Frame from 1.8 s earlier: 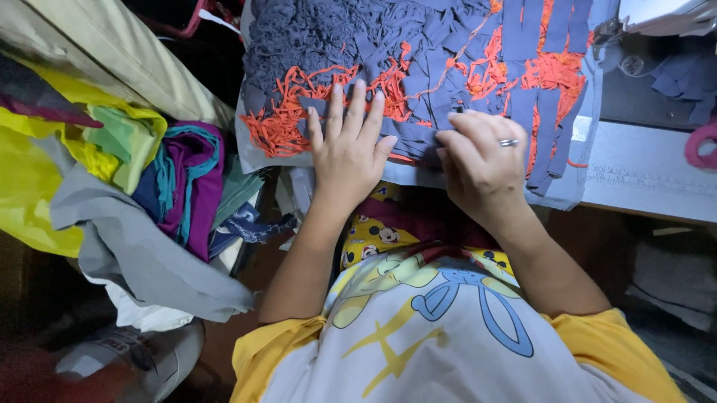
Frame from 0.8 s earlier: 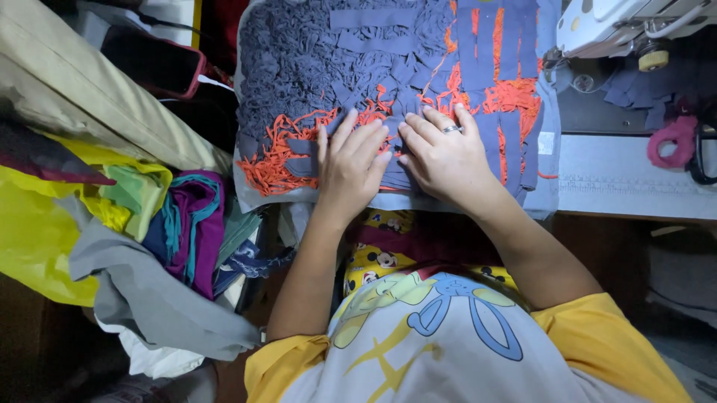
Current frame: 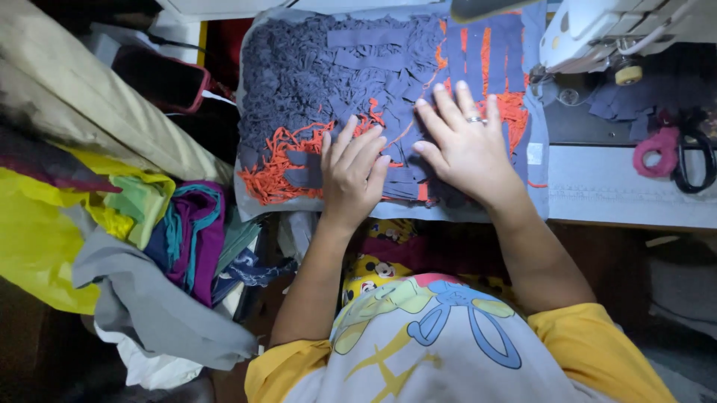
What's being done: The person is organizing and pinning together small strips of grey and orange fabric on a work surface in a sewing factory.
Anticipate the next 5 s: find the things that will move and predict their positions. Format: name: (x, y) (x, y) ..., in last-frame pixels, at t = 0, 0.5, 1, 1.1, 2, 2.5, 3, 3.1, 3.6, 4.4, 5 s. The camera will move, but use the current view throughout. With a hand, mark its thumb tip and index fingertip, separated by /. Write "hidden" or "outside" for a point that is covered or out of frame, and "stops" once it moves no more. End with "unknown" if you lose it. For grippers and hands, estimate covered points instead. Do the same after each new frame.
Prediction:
left hand: (388, 156)/(386, 141) (403, 163)/(390, 126) (296, 38)/(265, 22) (298, 43)/(280, 30) (367, 33)/(358, 14) (408, 57)/(404, 22) (356, 70)/(367, 67) (351, 68)/(369, 67) (263, 249)/(272, 245) (340, 177)/(352, 169) (344, 192)/(350, 188)
right hand: (416, 145)/(421, 103) (418, 146)/(422, 107) (418, 148)/(422, 109) (419, 149)/(422, 109) (419, 147)/(424, 108) (423, 149)/(430, 110) (541, 158)/(553, 136) (544, 160)/(549, 137) (541, 164)/(541, 147) (536, 158)/(536, 152) (526, 167)/(534, 162)

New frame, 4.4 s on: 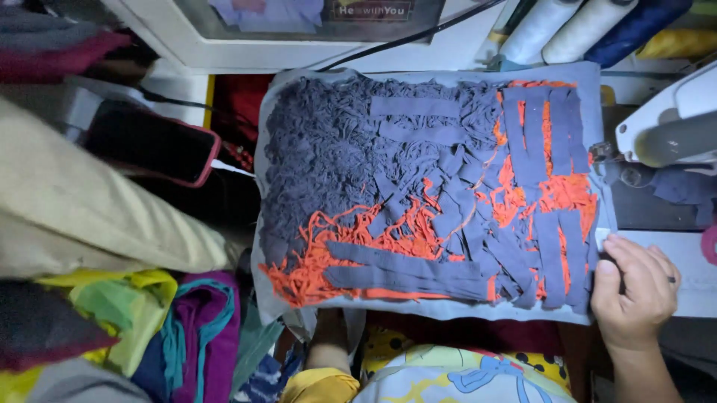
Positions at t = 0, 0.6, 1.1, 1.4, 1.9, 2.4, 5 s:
bunch of orange fabric shreds: hidden hidden hidden (325, 317) (323, 324) (318, 342) hidden
left hand: (352, 239)/(364, 229) (354, 252)/(360, 246) (329, 278)/(334, 276) (312, 309)/(317, 305) (301, 327)/(298, 323) (293, 340)/(299, 326) (388, 141)/(380, 141)
right hand: (610, 258)/(605, 248) (598, 267)/(600, 256) (608, 269)/(605, 263) (623, 273)/(615, 266) outside (326, 344)/(318, 325) unknown

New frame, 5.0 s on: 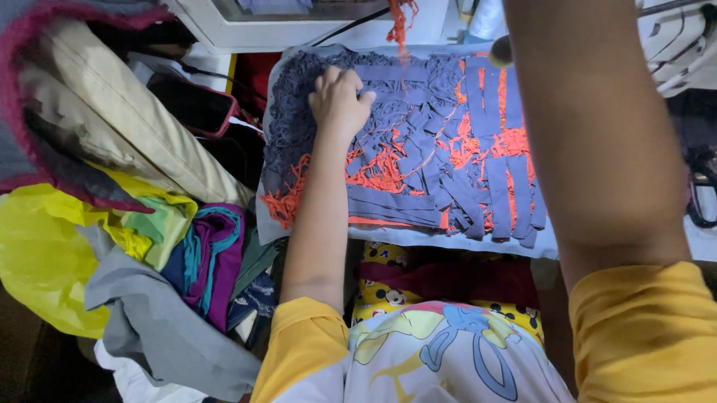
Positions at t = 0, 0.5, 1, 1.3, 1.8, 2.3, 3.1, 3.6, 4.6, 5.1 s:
wide grey fabric strip: (394, 74) (406, 81) (329, 65) (300, 67) (323, 62) (363, 75) (395, 98) (417, 75) (453, 68) (430, 146)
left hand: (369, 93)/(362, 93) (369, 97)/(368, 100) (313, 69)/(310, 73) (292, 73)/(283, 73) (316, 71)/(313, 63) (350, 78)/(340, 68) (381, 121)/(389, 105) (401, 121)/(398, 92) (407, 122)/(401, 89) (400, 113)/(394, 72)

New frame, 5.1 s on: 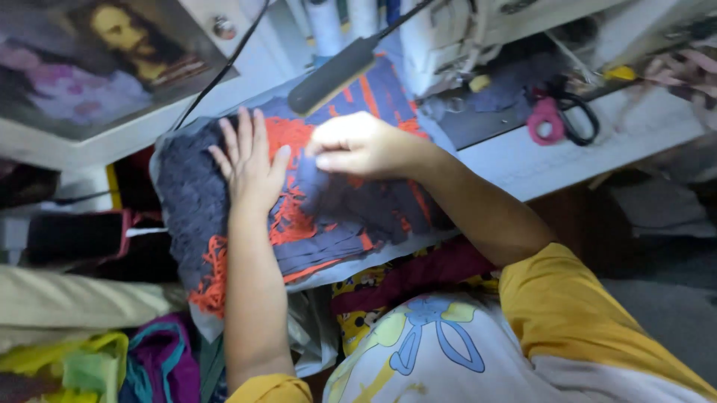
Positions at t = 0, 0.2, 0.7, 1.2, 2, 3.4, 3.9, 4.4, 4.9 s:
wide grey fabric strip: (314, 177) (403, 180) (522, 50) hidden hidden hidden hidden hidden hidden
bundle of dark grey fabric strips: (496, 95) (496, 95) (496, 95) (493, 86) (530, 80) (486, 124) (544, 137) (637, 140) (518, 211)
left hand: (286, 150)/(262, 115) (291, 153)/(274, 123) (289, 149)/(274, 120) (290, 149)/(275, 119) (289, 148)/(274, 119) (294, 149)/(275, 123) (291, 153)/(262, 118) (503, 160)/(495, 108) (472, 205)/(469, 162)
right hand: (318, 162)/(311, 159) (416, 168)/(407, 175) (522, 52)/(524, 35) (479, 86)/(514, 83) (529, 90)/(544, 41) (467, 136)/(476, 91) (509, 144)/(526, 98) (607, 155)/(604, 112) (499, 255)/(491, 173)

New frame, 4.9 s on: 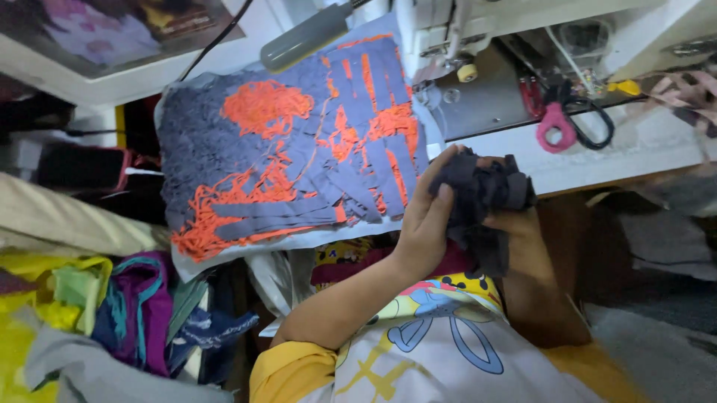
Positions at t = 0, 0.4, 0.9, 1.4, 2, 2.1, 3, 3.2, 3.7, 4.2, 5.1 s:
bundle of dark grey fabric strips: (479, 199) (354, 241) (262, 316) (280, 327) (279, 333) (279, 331) (310, 311) (322, 307) (407, 270) (572, 211) outside
short grey fabric strip: hidden hidden hidden hidden (295, 286) (307, 267) (352, 79) (353, 87) stops
left hand: (440, 189)/(446, 147) (385, 284)/(316, 207) (265, 317)/(252, 298) (273, 322)/(287, 301) (253, 339)/(281, 287) (254, 338)/(284, 284) (295, 311)/(319, 288) (307, 304)/(338, 284) (404, 298)/(401, 225) (583, 250)/(570, 192) (565, 212)/(592, 161)
right hand: (466, 247)/(475, 167) (350, 270)/(351, 205) (253, 283)/(244, 270) (284, 334)/(272, 309) (293, 290)/(291, 276) (306, 268)/(303, 255) (354, 51)/(355, 53) (338, 162)/(330, 149) (441, 315)/(434, 228) (538, 265)/(608, 195) outside

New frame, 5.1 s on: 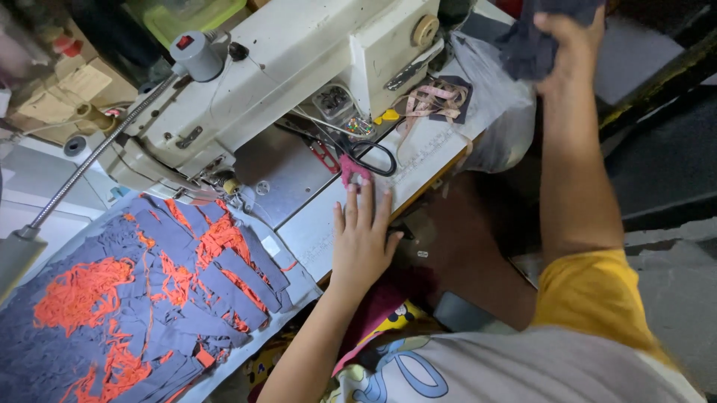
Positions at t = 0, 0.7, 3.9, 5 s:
bundle of dark grey fabric strips: (543, 34) (500, 43) (505, 58) (505, 58)
pale pink measuring tape: (435, 101) (435, 101) (605, 115) (428, 137)
right hand: (540, 23)/outside (486, 53)/outside (600, 80)/(601, 78) (389, 96)/(382, 93)

